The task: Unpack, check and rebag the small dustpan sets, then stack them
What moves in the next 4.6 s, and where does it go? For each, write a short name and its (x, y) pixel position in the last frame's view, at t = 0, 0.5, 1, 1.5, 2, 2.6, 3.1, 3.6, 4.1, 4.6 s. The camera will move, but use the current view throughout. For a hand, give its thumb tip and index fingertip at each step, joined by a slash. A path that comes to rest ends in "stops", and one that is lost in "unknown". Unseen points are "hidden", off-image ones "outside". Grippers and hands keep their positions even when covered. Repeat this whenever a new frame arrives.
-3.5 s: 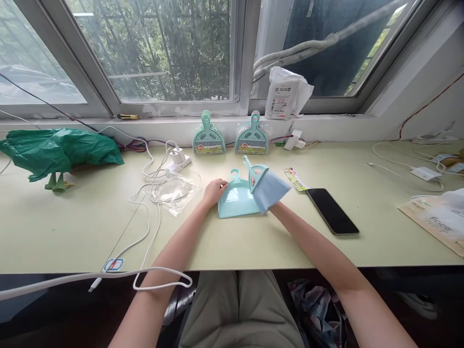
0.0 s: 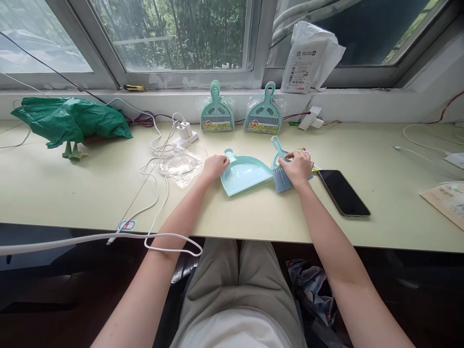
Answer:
mint green dustpan: (244, 174) (249, 171) (269, 175) (267, 174) (267, 173) (267, 173) (261, 172) (251, 174) (249, 181) (257, 163)
small mint brush with blue bristles: (284, 166) (280, 161) (265, 173) (263, 172) (263, 171) (262, 171) (257, 169) (247, 171) (246, 176) (256, 160)
left hand: (227, 160)/(225, 169) (231, 161)/(229, 170) (249, 176)/(251, 175) (243, 170)/(247, 169) (242, 171)/(251, 170) (242, 172)/(249, 172) (236, 162)/(243, 163) (230, 155)/(235, 159) (233, 150)/(233, 143) (248, 162)/(248, 155)
right hand: (282, 159)/(285, 159) (281, 153)/(284, 155) (260, 169)/(260, 168) (257, 172)/(256, 170) (257, 171)/(256, 169) (257, 172)/(256, 170) (254, 181)/(248, 167) (253, 175)/(248, 164) (259, 165)/(258, 172) (276, 150)/(271, 154)

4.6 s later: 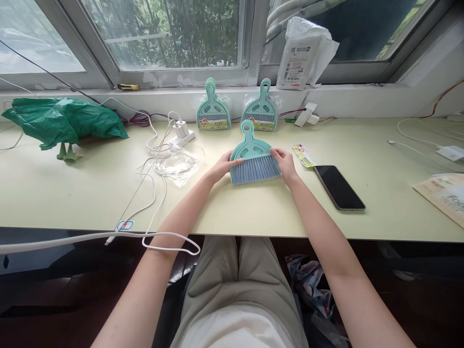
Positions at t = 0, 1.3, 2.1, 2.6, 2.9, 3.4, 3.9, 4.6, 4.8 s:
mint green dustpan: (254, 160) (234, 153) (244, 158) (244, 156) (244, 147) (248, 149) (249, 150) (255, 149) (261, 144)
small mint brush with blue bristles: (253, 158) (232, 150) (243, 153) (243, 151) (242, 143) (245, 146) (246, 146) (252, 145) (258, 140)
colorful paper label strip: (303, 156) (278, 153) (246, 166) (247, 165) (249, 156) (254, 159) (256, 160) (260, 156) (266, 152)
clear plastic bag: (178, 166) (178, 166) (178, 166) (178, 166) (178, 166) (178, 166) (178, 166) (209, 153) (218, 151)
left hand: (245, 160)/(245, 153) (225, 152)/(223, 150) (237, 158)/(235, 153) (237, 163)/(233, 150) (237, 156)/(230, 145) (243, 162)/(240, 151) (243, 156)/(241, 150) (226, 167)/(234, 157) (228, 164)/(239, 160)
right hand: (273, 147)/(267, 151) (285, 158)/(286, 156) (258, 162)/(258, 161) (266, 156)/(266, 149) (265, 149)/(261, 148) (254, 158)/(255, 157) (255, 158)/(256, 158) (261, 157)/(262, 155) (266, 155)/(267, 152)

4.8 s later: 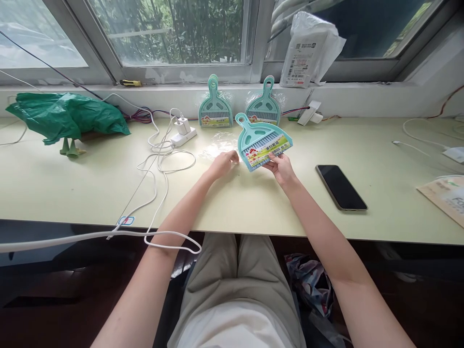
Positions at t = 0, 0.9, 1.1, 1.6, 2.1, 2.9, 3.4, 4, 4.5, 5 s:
mint green dustpan: (262, 142) (252, 158) (257, 156) (255, 155) (257, 148) (252, 146) (254, 145) (260, 139) (261, 140) (264, 137)
small mint brush with blue bristles: (260, 138) (249, 156) (253, 153) (251, 152) (254, 144) (249, 142) (251, 141) (258, 135) (258, 135) (261, 133)
colorful paper label strip: (268, 150) (259, 162) (264, 159) (259, 159) (260, 155) (260, 154) (261, 153) (265, 151) (265, 151) (268, 149)
clear plastic bag: (219, 149) (212, 143) (217, 137) (224, 139) (232, 124) (239, 111) (239, 118) (250, 120) (254, 120) (257, 118)
left hand: (229, 162)/(240, 158) (210, 158)/(218, 154) (210, 154)/(218, 143) (223, 156)/(236, 146) (233, 156)/(248, 141) (226, 137)/(237, 143) (232, 139)/(238, 141) (250, 151)/(248, 141) (246, 153)/(241, 143) (253, 155)/(245, 143)
right hand: (268, 153)/(268, 151) (263, 162)/(261, 159) (266, 159)/(264, 156) (260, 160)/(260, 158) (260, 156)/(262, 154) (261, 154)/(260, 151) (262, 155)/(259, 153) (266, 152)/(266, 149) stops

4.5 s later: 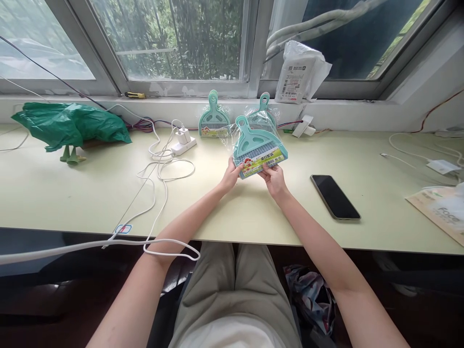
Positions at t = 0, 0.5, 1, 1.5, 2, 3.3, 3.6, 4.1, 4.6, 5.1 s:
mint green dustpan: (258, 151) (261, 148) (259, 150) (257, 151) (257, 151) (260, 150) (253, 153) (255, 150) (254, 153) (244, 153)
small mint brush with blue bristles: (255, 146) (259, 144) (256, 146) (255, 147) (255, 148) (258, 146) (251, 150) (253, 147) (252, 150) (242, 150)
colorful paper label strip: (262, 161) (265, 159) (262, 161) (261, 162) (259, 166) (264, 161) (258, 164) (259, 163) (258, 164) (245, 163)
clear plastic bag: (252, 133) (254, 132) (255, 136) (254, 138) (255, 140) (260, 149) (254, 153) (255, 151) (254, 155) (242, 154)
left hand: (244, 163)/(239, 153) (251, 165)/(243, 153) (251, 167)/(249, 162) (251, 167)/(250, 163) (250, 167)/(248, 163) (254, 176)/(258, 174) (236, 158)/(244, 153) (244, 167)/(248, 161) (244, 167)/(245, 161) (229, 163)/(234, 158)
right hand: (262, 162)/(263, 159) (264, 162)/(266, 159) (263, 162)/(264, 160) (261, 163)/(263, 161) (273, 156)/(269, 160) (262, 166)/(269, 159) (257, 168)/(263, 161) (259, 167)/(264, 160) (259, 163)/(262, 160) (262, 166)/(262, 154)

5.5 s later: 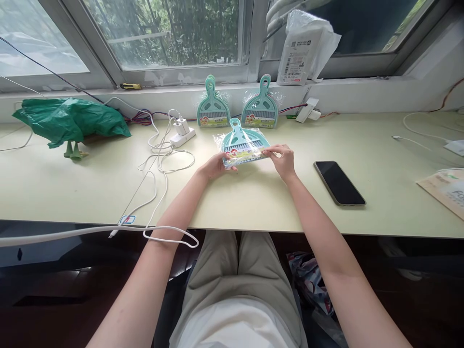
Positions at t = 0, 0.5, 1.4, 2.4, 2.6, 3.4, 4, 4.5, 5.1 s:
mint green dustpan: (244, 146) (252, 154) (247, 147) (258, 142) (255, 143) (251, 141) (249, 141) (246, 145) (219, 127)
small mint brush with blue bristles: (243, 142) (251, 149) (246, 143) (258, 138) (256, 138) (251, 136) (251, 137) (246, 141) (219, 124)
colorful paper label strip: (245, 155) (253, 162) (249, 155) (257, 153) (254, 153) (251, 155) (247, 156) (245, 157) (219, 138)
clear plastic bag: (243, 146) (252, 155) (246, 148) (258, 142) (255, 143) (251, 141) (249, 141) (246, 145) (219, 127)
left hand: (229, 158)/(237, 155) (237, 166)/(247, 163) (233, 161)/(243, 157) (243, 157)/(243, 152) (239, 151)/(238, 153) (234, 153)/(234, 147) (230, 150)/(231, 146) (225, 152)/(227, 150) (194, 149)/(200, 140)
right hand: (264, 150)/(262, 152) (269, 147)/(272, 142) (262, 153)/(263, 149) (271, 155)/(273, 149) (267, 154)/(270, 148) (264, 154)/(269, 145) (261, 157)/(264, 146) (260, 157)/(262, 147) (235, 135)/(233, 128)

